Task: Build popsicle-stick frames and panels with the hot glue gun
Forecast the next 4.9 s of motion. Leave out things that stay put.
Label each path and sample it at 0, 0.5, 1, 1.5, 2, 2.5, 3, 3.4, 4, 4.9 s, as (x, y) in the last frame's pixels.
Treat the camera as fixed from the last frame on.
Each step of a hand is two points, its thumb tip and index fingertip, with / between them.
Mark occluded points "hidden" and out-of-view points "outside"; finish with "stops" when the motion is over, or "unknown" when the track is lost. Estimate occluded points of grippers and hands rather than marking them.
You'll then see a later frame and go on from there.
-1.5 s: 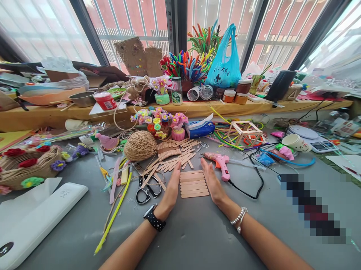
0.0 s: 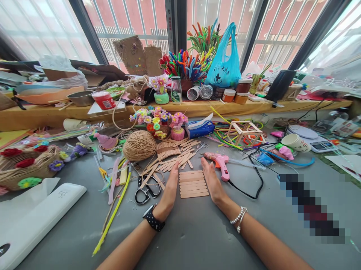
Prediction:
wooden popsicle stick: hidden hidden hidden hidden (192, 179) (195, 202) (194, 200) stops
left hand: (176, 169)/(179, 160) (177, 171)/(179, 160) (167, 171)/(171, 171) (162, 170)/(167, 167) (178, 182)/(184, 181) (180, 183)/(182, 183) (185, 193)/(194, 177) (187, 197)/(195, 180) (188, 200)/(195, 182) (166, 171)/(174, 159)
right hand: (211, 164)/(202, 157) (211, 166)/(203, 157) (210, 169)/(203, 159) (210, 169)/(201, 160) (202, 182)/(198, 173) (205, 198)/(207, 200) (205, 200)/(212, 194) (204, 199)/(211, 193) (204, 199)/(210, 193) (219, 169)/(209, 165)

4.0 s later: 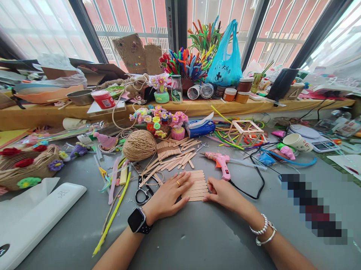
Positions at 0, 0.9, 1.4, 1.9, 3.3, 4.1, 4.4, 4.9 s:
left hand: (189, 200)/(196, 182) (166, 172)/(174, 159) (169, 171)/(179, 165) (169, 173)/(179, 165) (173, 169)/(178, 160) (172, 172)/(179, 163) (174, 176)/(179, 167) (174, 178)/(178, 169)
right hand: (204, 199)/(211, 193) (220, 169)/(209, 165) (215, 173)/(207, 164) (215, 172)/(207, 164) (213, 167)/(206, 158) (214, 169)/(208, 160) unknown

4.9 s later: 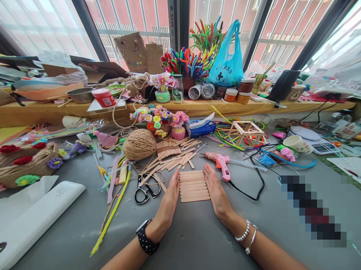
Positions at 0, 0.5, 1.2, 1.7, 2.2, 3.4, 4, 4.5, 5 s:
left hand: (173, 178)/(177, 169) (174, 178)/(177, 169) (174, 174)/(179, 168) (168, 171)/(173, 167) (172, 168)/(171, 169) (166, 172)/(169, 170) (179, 204)/(181, 188) (178, 199)/(178, 174) (179, 200)/(178, 173)

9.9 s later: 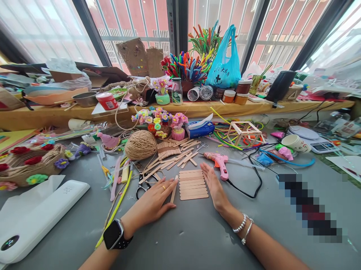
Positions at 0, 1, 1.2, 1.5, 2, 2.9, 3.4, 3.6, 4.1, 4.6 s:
wooden popsicle stick: (174, 190) (172, 196) (172, 195) (172, 197) (174, 187) (176, 180) (177, 181) (180, 182) stops
left hand: (174, 205)/(180, 182) (171, 212)/(178, 195) (171, 211)/(178, 197) (168, 211)/(178, 200) (163, 205)/(178, 195) (170, 195)/(180, 182) (171, 197)/(180, 187) (174, 201)/(183, 190) (181, 202)/(181, 177) (181, 204)/(186, 185)
right hand: (212, 169)/(202, 162) (212, 170)/(202, 164) (212, 170)/(202, 164) (213, 170)/(202, 165) (213, 170)/(202, 165) (212, 169)/(201, 163) (211, 167)/(202, 162) (211, 168)/(201, 162) (204, 171)/(203, 161) (199, 178)/(196, 167)

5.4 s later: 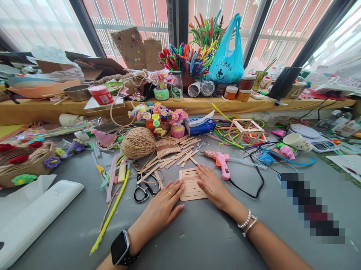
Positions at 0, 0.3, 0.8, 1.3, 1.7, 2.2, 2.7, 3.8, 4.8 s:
pink hot glue gun: (220, 159) (220, 159) (220, 159) (220, 160) (220, 159) (220, 158) (226, 151) (222, 156) (194, 161)
right hand: (197, 182)/(193, 168) (196, 183)/(193, 168) (196, 184)/(194, 169) (223, 165)/(217, 158) (236, 175)/(223, 168) (216, 167)/(224, 164) (224, 161)/(226, 161) (220, 165)/(225, 162) (197, 170)/(199, 170)

